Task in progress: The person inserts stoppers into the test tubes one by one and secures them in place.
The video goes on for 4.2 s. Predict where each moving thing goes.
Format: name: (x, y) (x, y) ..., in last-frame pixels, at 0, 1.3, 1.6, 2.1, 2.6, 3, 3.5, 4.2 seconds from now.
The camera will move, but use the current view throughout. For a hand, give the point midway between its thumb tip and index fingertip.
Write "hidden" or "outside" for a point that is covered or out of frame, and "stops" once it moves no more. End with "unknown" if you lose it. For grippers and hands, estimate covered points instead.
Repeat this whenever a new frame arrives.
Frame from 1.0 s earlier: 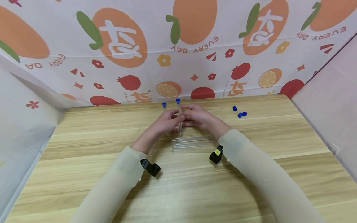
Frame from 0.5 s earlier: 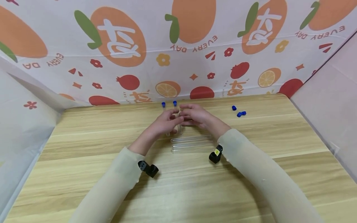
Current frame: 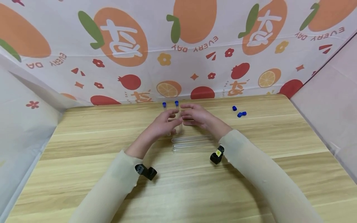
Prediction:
blue stopper: (239, 115) hidden hidden (239, 113) (239, 115) (239, 117) (238, 115) (234, 110)
left hand: (171, 114) (180, 144) (181, 151) (180, 151) (180, 155) (178, 154) (179, 154) (180, 156)
right hand: (172, 109) (225, 106) (229, 111) (231, 113) (230, 115) (228, 118) (227, 116) (222, 110)

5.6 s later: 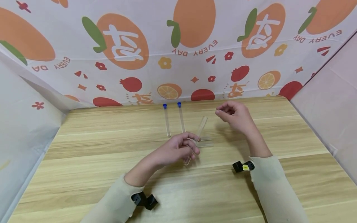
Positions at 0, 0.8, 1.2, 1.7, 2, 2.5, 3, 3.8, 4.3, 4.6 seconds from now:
blue stopper: (220, 111) (210, 113) (208, 114) (207, 116) (206, 116) (203, 116) (202, 116) (202, 117) stops
right hand: (208, 111) (202, 111) (200, 112) (198, 113) (197, 113) (195, 113) (195, 115) (196, 117) stops

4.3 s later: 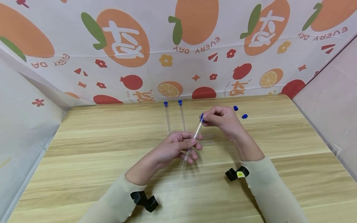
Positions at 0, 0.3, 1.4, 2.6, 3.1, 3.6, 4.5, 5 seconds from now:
clear test tube: (192, 143) (191, 143) (189, 142) (188, 147) (190, 145) (193, 139) (198, 141) (191, 130)
blue stopper: (202, 117) (201, 117) (200, 116) (199, 122) (201, 119) (205, 115) (201, 115) (192, 105)
left hand: (190, 141) (190, 141) (188, 139) (188, 140) (190, 137) (189, 137) (192, 140) (183, 124)
right hand: (195, 117) (195, 117) (194, 118) (193, 121) (194, 118) (196, 112) (192, 112) (189, 112)

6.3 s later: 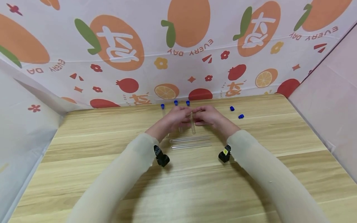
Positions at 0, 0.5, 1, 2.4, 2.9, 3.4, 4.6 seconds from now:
clear test tube: (191, 119) (183, 120) stops
clear test tube: (191, 146) (191, 146) (191, 146) (192, 155) (193, 151) (193, 143) (191, 143)
blue stopper: (188, 103) (180, 104) stops
blue stopper: (241, 116) (241, 116) hidden hidden (239, 119) (230, 114) (209, 116)
left hand: (182, 109) (179, 114) (177, 139) (177, 158) (179, 154) (182, 150) (186, 144)
right hand: (184, 113) (190, 111) (220, 109) (228, 123) (226, 123) (217, 115) (200, 114)

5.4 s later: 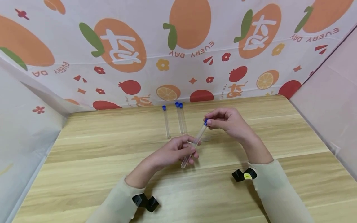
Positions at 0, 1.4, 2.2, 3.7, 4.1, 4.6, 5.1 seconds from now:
clear test tube: (194, 146) (190, 146) (186, 146) (190, 145) (193, 144) (193, 148) (192, 147)
blue stopper: (206, 121) (203, 123) (199, 124) (202, 120) (203, 119) (201, 123) (203, 123)
left hand: (188, 146) (186, 145) (185, 142) (189, 138) (190, 142) stops
right hand: (198, 120) (194, 122) (191, 123) (194, 119) stops

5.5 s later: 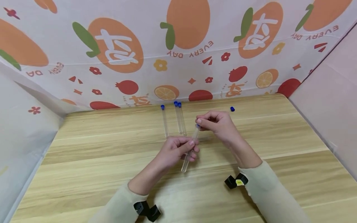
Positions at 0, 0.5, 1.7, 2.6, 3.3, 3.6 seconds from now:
clear test tube: (191, 149) (193, 146) (196, 119) (191, 121) stops
clear test tube: (190, 140) (190, 140) (190, 140) (190, 140) (189, 143) (186, 149)
blue stopper: (198, 125) (197, 119) (192, 103) (188, 104) stops
blue stopper: (232, 109) (232, 109) (232, 109) hidden (231, 112) (227, 115)
left hand: (188, 144) (187, 141) (182, 107) (176, 112) (180, 146) (176, 151)
right hand: (188, 120) (186, 119) (185, 110) (201, 104) (218, 111) (215, 116)

